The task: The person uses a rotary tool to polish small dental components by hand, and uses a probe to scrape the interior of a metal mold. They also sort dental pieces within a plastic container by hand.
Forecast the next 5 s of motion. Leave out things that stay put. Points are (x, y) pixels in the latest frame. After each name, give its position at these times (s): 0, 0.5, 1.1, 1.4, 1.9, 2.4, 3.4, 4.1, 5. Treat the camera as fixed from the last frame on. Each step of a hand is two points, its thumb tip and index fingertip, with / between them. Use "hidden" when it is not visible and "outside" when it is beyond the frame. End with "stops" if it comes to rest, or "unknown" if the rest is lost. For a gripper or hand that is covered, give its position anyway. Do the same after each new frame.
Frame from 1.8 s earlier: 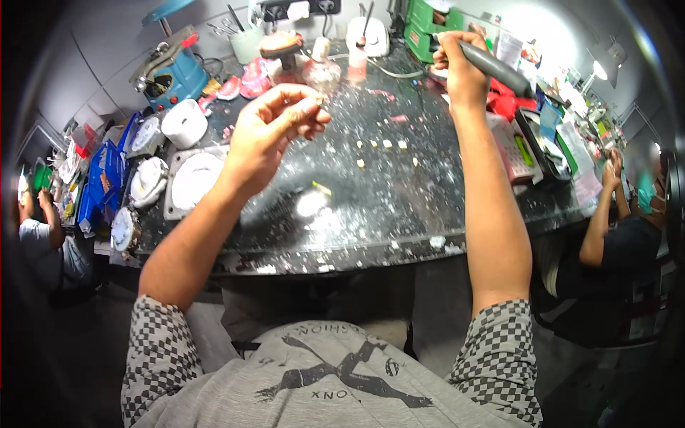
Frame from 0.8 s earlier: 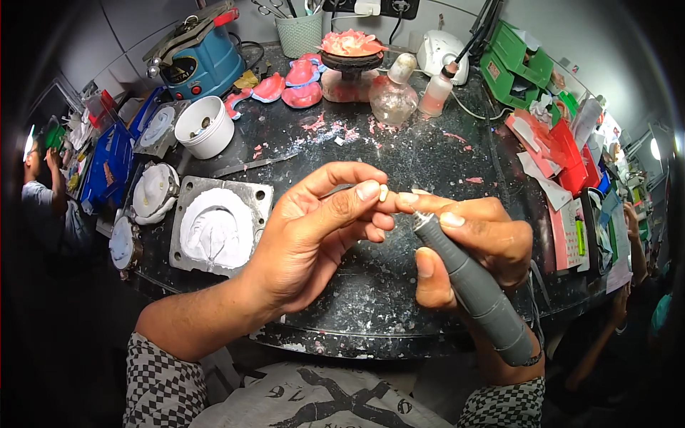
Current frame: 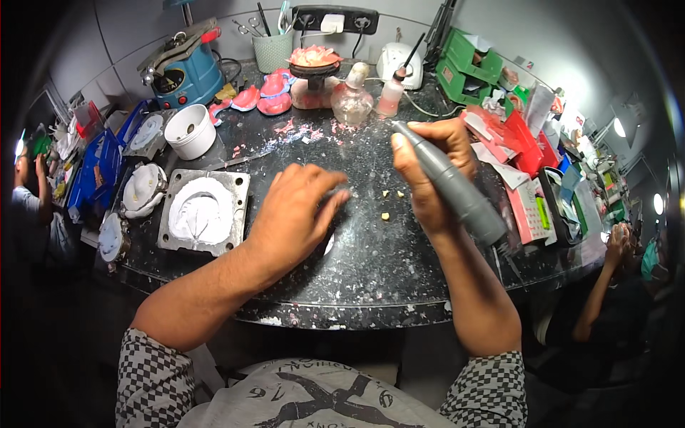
gray rotary tool handpiece: (449, 184) (397, 168) (401, 155) (387, 176) (372, 183) (367, 190) (394, 148) (401, 144) (394, 146)
small ivory artificial tooth: (366, 221) (383, 260) stops
left hand: (344, 199)/(342, 189) (357, 120)/(385, 123) (332, 125)/(373, 94) (344, 129)/(380, 121) (361, 136)/(393, 147) (349, 140)/(368, 183) (288, 113)/(308, 90) (298, 110)/(312, 105) (370, 164)/(393, 117)
right hand: (393, 144)/(412, 133) (365, 198)/(432, 134) (373, 177)/(401, 132) (368, 188)/(396, 159) (361, 187)/(380, 168) (356, 216)/(389, 175) unknown

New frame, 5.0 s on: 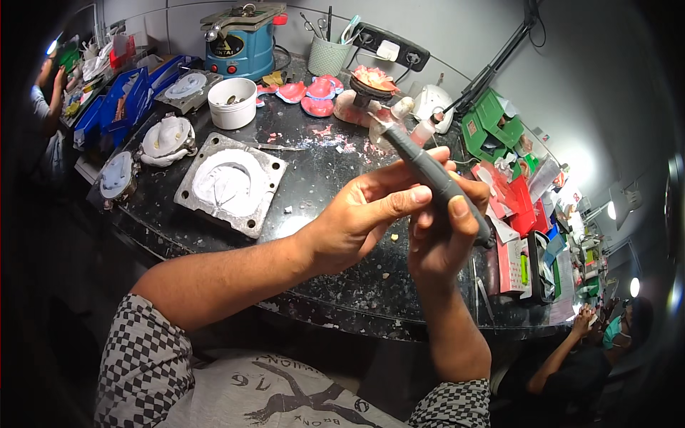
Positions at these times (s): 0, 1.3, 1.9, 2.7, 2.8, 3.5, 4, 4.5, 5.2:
gray rotary tool handpiece: (437, 180) (501, 199) (454, 240) (433, 237) (435, 238) (430, 251) stops
small ivory artificial tooth: (385, 275) hidden (375, 179) (387, 198) (389, 199) (379, 183) (380, 185) stops
left hand: (421, 189)/(440, 156) (380, 279)/(385, 273) (359, 169)/(370, 167) (371, 207)/(375, 190) (371, 207)/(374, 188) (365, 187)/(382, 170) (364, 187)/(383, 176) (361, 191)/(381, 182) (368, 203)/(380, 178)
right hand: (463, 200)/(455, 179) (494, 169)/(494, 152) (414, 197)/(442, 177) (389, 210)/(424, 192) (391, 208)/(428, 192) (395, 229)/(416, 202) (395, 230)/(412, 202) unknown

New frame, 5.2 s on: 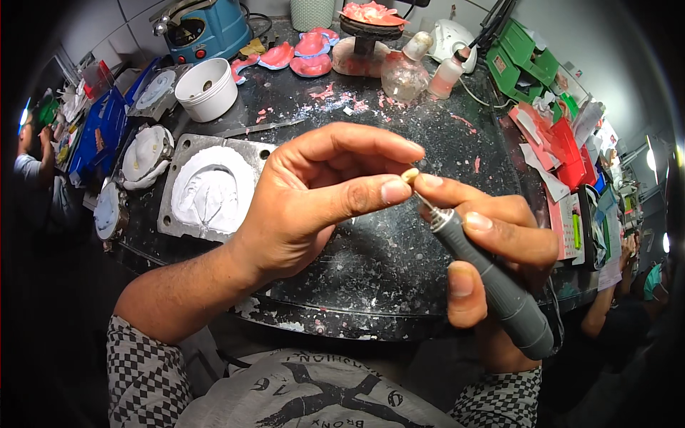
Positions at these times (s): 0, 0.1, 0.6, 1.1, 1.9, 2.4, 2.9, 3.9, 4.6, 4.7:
gray rotary tool handpiece: (493, 280) (497, 279) (498, 276) (505, 263) (515, 257) (515, 257) (516, 259) (512, 256) (519, 261) (516, 259)
small ivory artificial tooth: (410, 174) (413, 183) (411, 182) (409, 181) (410, 192) (410, 195) (409, 202) (412, 202) (410, 190) (410, 188)
left hand: (391, 196)/(404, 153) (397, 205)/(412, 161) (389, 199)/(409, 163) (393, 193)/(413, 159) (390, 208)/(411, 168) (388, 215)/(411, 173) (379, 220)/(403, 186) (388, 230)/(410, 187) (393, 211)/(412, 170) (393, 210)/(414, 169)
right hand: (451, 280)/(483, 221) (452, 277)/(482, 217) (444, 272)/(479, 214) (467, 261)/(481, 204) (484, 256)/(478, 206) (486, 257)/(478, 206) (493, 269)/(478, 213) (476, 251)/(471, 201) (494, 267)/(485, 209) (491, 259)/(483, 204)

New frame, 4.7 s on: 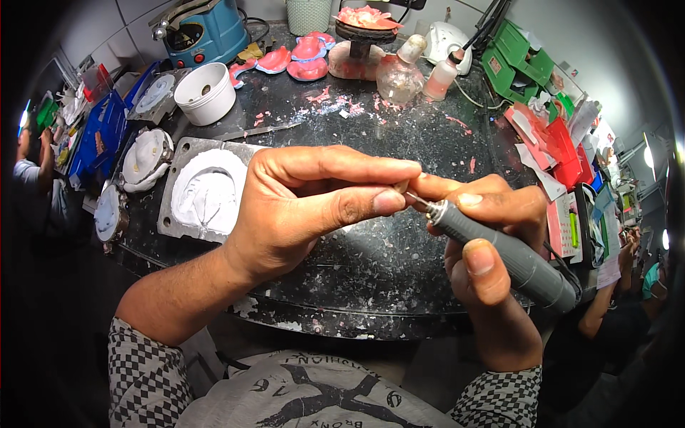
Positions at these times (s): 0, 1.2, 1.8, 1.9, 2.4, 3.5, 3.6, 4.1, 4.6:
gray rotary tool handpiece: (505, 255) (516, 247) (504, 254) (505, 254) (483, 270) stops
small ivory artificial tooth: (400, 187) (405, 192) (396, 177) (399, 176) (391, 168) (397, 174) (397, 175) hidden hidden
left hand: (384, 209)/(404, 169) (386, 211)/(394, 173) (382, 196)/(389, 161) (381, 191)/(391, 163) (369, 178)/(374, 158) (367, 187)/(372, 165) (366, 187)/(371, 165) unknown
right hand: (479, 255)/(472, 201) (490, 240)/(479, 190) (478, 244)/(475, 192) (479, 242)/(476, 189) (428, 250)/(457, 202) (433, 244)/(451, 201) (433, 243)/(452, 201) (428, 241)/(451, 201) (426, 241)/(450, 202)

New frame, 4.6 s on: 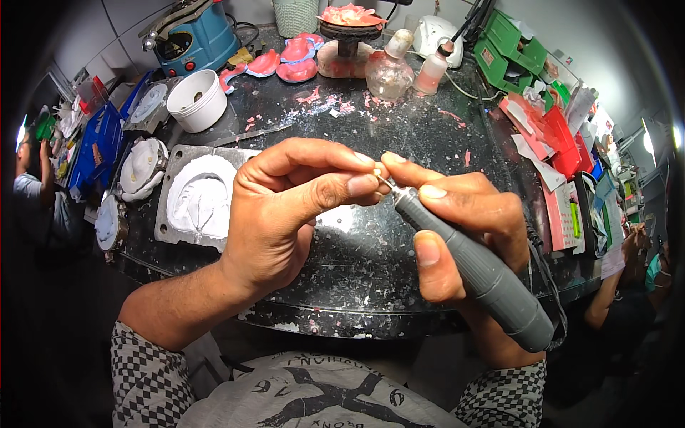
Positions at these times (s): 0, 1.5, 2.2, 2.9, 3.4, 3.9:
gray rotary tool handpiece: (475, 267) (464, 269) (459, 267) (475, 265) (483, 259) (481, 257)
right hand: (414, 238)/(436, 197) (394, 225)/(429, 189) (389, 220)/(426, 185) (416, 236)/(443, 190) (431, 237)/(449, 187) (422, 236)/(439, 186)

